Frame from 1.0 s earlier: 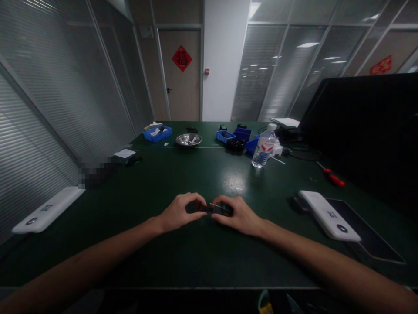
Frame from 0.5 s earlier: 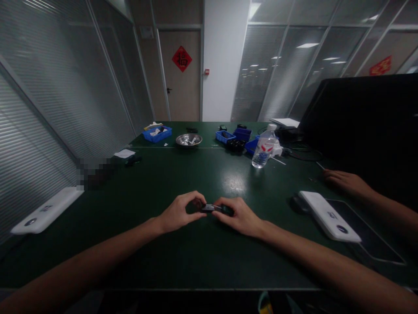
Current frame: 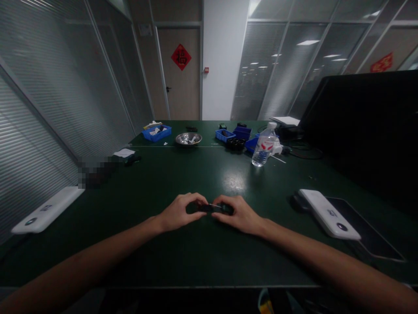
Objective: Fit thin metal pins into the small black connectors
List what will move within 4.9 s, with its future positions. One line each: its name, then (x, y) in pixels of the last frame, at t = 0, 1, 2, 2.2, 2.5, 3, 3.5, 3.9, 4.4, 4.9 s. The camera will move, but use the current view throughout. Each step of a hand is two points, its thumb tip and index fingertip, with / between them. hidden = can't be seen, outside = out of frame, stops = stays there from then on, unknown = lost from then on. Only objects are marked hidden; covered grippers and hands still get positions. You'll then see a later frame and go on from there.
small black connector: (202, 208) (201, 208) (201, 207) (200, 209) (205, 209) (208, 212) (206, 212) (206, 211) (208, 214) (202, 208)
left hand: (204, 216)/(208, 206) (206, 212)/(206, 209) (205, 212)/(210, 208) (206, 214)/(211, 208) (204, 213)/(212, 204) (206, 216)/(215, 210) (207, 216)/(216, 207) (207, 216)/(216, 205) (207, 222)/(219, 209) (204, 214)/(210, 204)
right hand: (215, 217)/(213, 210) (216, 211)/(214, 208) (219, 211)/(217, 211) (219, 212)/(217, 213) (217, 210)/(217, 212) (215, 214)/(214, 215) (216, 215)/(214, 214) (215, 212)/(215, 215) (213, 214)/(217, 217) (218, 211)/(221, 213)

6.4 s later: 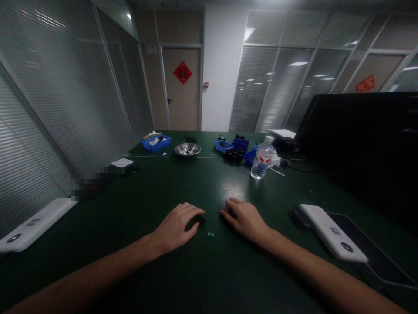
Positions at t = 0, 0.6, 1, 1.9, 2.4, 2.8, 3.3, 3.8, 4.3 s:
black-handled screwdriver: (231, 213) (222, 230) (225, 216) (227, 218) (224, 220) stops
small black connector: (198, 220) (198, 221) (204, 223) (172, 201) (122, 184) (120, 185) hidden hidden hidden
left hand: (198, 225)/(207, 213) (198, 225)/(207, 214) (206, 229)/(212, 222) (174, 206)/(180, 200) (125, 186)/(126, 183) (125, 186)/(127, 184) (126, 187)/(130, 185) stops
right hand: (223, 213)/(226, 214) (216, 240)/(215, 231) (218, 222)/(217, 219) (220, 222)/(218, 219) (219, 223)/(217, 222) (218, 224)/(217, 224) stops

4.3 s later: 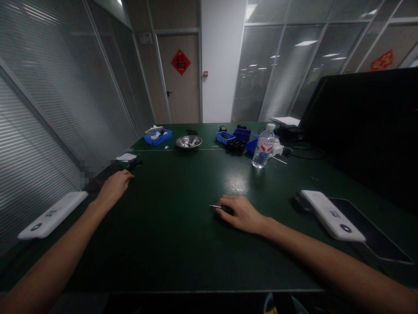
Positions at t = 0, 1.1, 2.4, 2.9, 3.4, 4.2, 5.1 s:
black-handled screwdriver: (225, 208) (224, 209) (224, 210) (223, 211) (223, 212) (222, 216) (223, 219)
small black connector: hidden hidden hidden (200, 214) (200, 213) (200, 217) (207, 220)
left hand: (131, 181)/(137, 181) (131, 180)/(135, 177) (203, 215)/(216, 203) (205, 220)/(213, 203) (207, 219)/(209, 214) (206, 222)/(212, 217) (207, 226)/(215, 218)
right hand: (219, 212)/(217, 212) (218, 213)/(217, 213) (219, 212)/(217, 212) (218, 215)/(218, 213) (219, 216)/(219, 214) (218, 219)/(217, 218) (216, 221)/(216, 222)

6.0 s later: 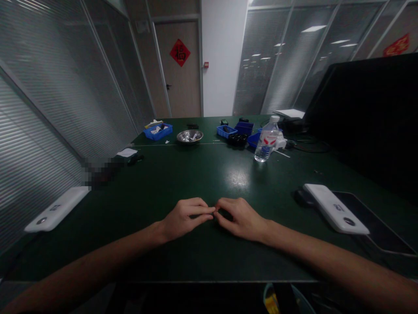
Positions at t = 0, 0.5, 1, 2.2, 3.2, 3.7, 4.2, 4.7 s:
black-handled screwdriver: (225, 214) (226, 214) (226, 212) (221, 201) (230, 190) stops
small black connector: (208, 215) (203, 210) (204, 209) (199, 204) (124, 175) (122, 174) hidden hidden
left hand: (210, 219)/(219, 211) (212, 216)/(216, 214) (211, 217)/(217, 204) (204, 210)/(206, 205) (128, 176)/(130, 174) stops
right hand: (216, 217)/(216, 216) (218, 216)/(213, 212) (219, 213)/(215, 209) (221, 202)/(209, 188) (226, 192)/(219, 180) (226, 192)/(219, 182) stops

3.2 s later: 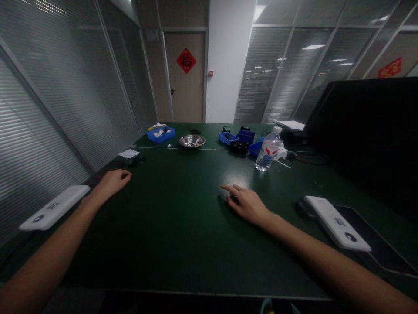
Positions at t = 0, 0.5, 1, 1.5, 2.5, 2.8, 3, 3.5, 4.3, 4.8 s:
black-handled screwdriver: (233, 198) (233, 199) (233, 199) (233, 199) (233, 200) (233, 200) (233, 201) (233, 200) (225, 217) (226, 216)
left hand: (129, 177)/(132, 176) (129, 175)/(130, 174) (128, 175)/(131, 175) (129, 176)/(130, 175) (128, 176)/(130, 176) (128, 176)/(129, 177) (128, 176)/(128, 179) (128, 177)/(126, 177) (205, 217)/(209, 215) (206, 219)/(212, 213)
right hand: (229, 199)/(222, 187) (229, 200)/(222, 189) (229, 200)/(222, 190) (228, 201)/(222, 192) (229, 202)/(222, 193) (229, 202)/(222, 194) (229, 202)/(222, 194) (229, 202)/(222, 194) (221, 220)/(219, 217) (221, 218)/(218, 217)

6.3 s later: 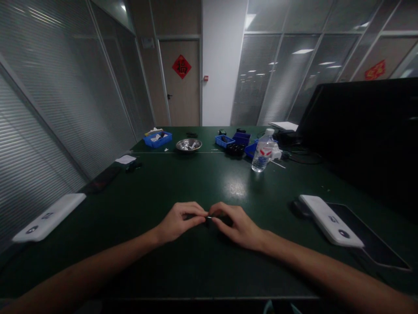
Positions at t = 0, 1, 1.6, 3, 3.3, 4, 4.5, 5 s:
black-handled screwdriver: (223, 220) (223, 220) (224, 215) (225, 204) stops
small black connector: (204, 218) (203, 217) (197, 211) (198, 221) (197, 214) (156, 186) (126, 179) (127, 179)
tiny green circuit board: (208, 218) hidden (209, 209) hidden hidden hidden hidden hidden
left hand: (205, 220)/(210, 217) (207, 221)/(212, 217) (203, 213)/(207, 203) (206, 224)/(213, 217) (200, 216)/(208, 209) (159, 189)/(160, 184) (135, 179)/(132, 178) (130, 181)/(133, 177)
right hand: (216, 221)/(210, 216) (215, 222)/(210, 219) (217, 216)/(213, 213) (223, 206)/(216, 199) stops

